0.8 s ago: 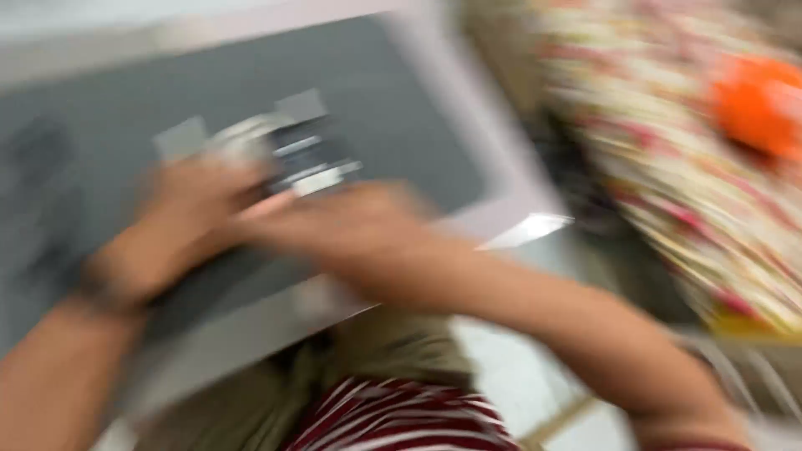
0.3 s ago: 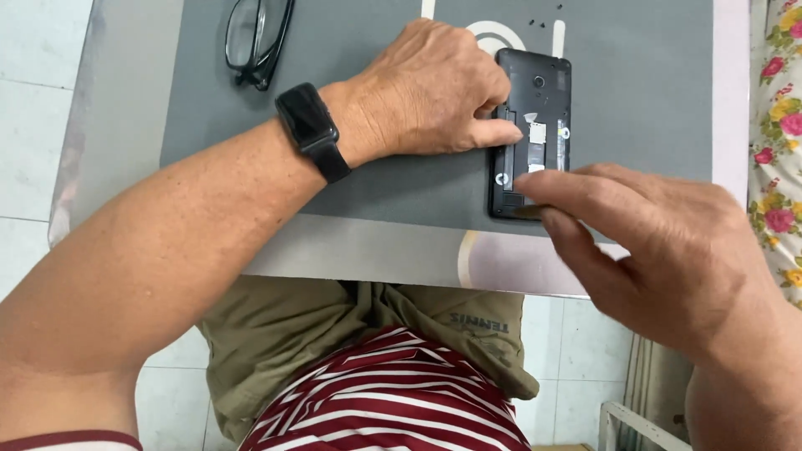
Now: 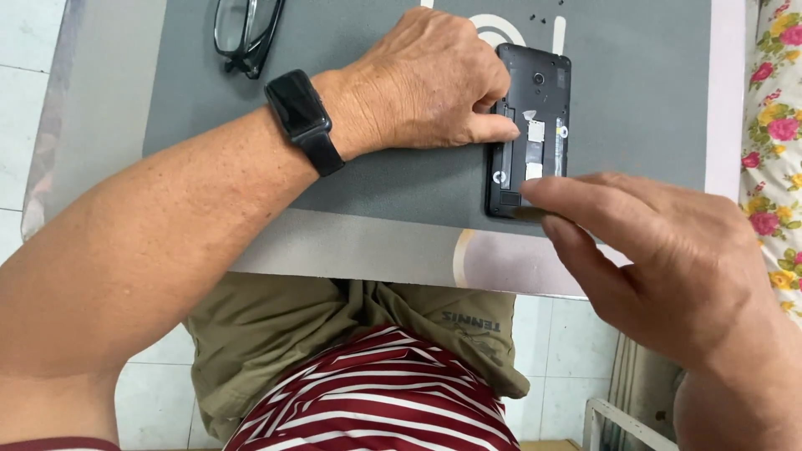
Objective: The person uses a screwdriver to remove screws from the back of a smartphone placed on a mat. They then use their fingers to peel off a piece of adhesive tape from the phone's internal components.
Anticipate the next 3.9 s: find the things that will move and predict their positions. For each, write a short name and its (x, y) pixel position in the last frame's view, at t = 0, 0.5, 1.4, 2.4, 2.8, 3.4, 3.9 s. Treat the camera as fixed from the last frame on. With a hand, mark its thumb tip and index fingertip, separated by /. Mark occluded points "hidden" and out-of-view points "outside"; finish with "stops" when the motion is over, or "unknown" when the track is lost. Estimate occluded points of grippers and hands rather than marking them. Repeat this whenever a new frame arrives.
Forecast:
small brass-colored screwdriver: (533, 213) (528, 217) (526, 215) (576, 209) (543, 216) (547, 215) hidden
right hand: (555, 209)/(538, 189) (552, 216)/(524, 190) (543, 200)/(534, 182) (567, 193)/(548, 167) (582, 193)/(536, 171) (590, 192)/(550, 178) (587, 206)/(546, 205)

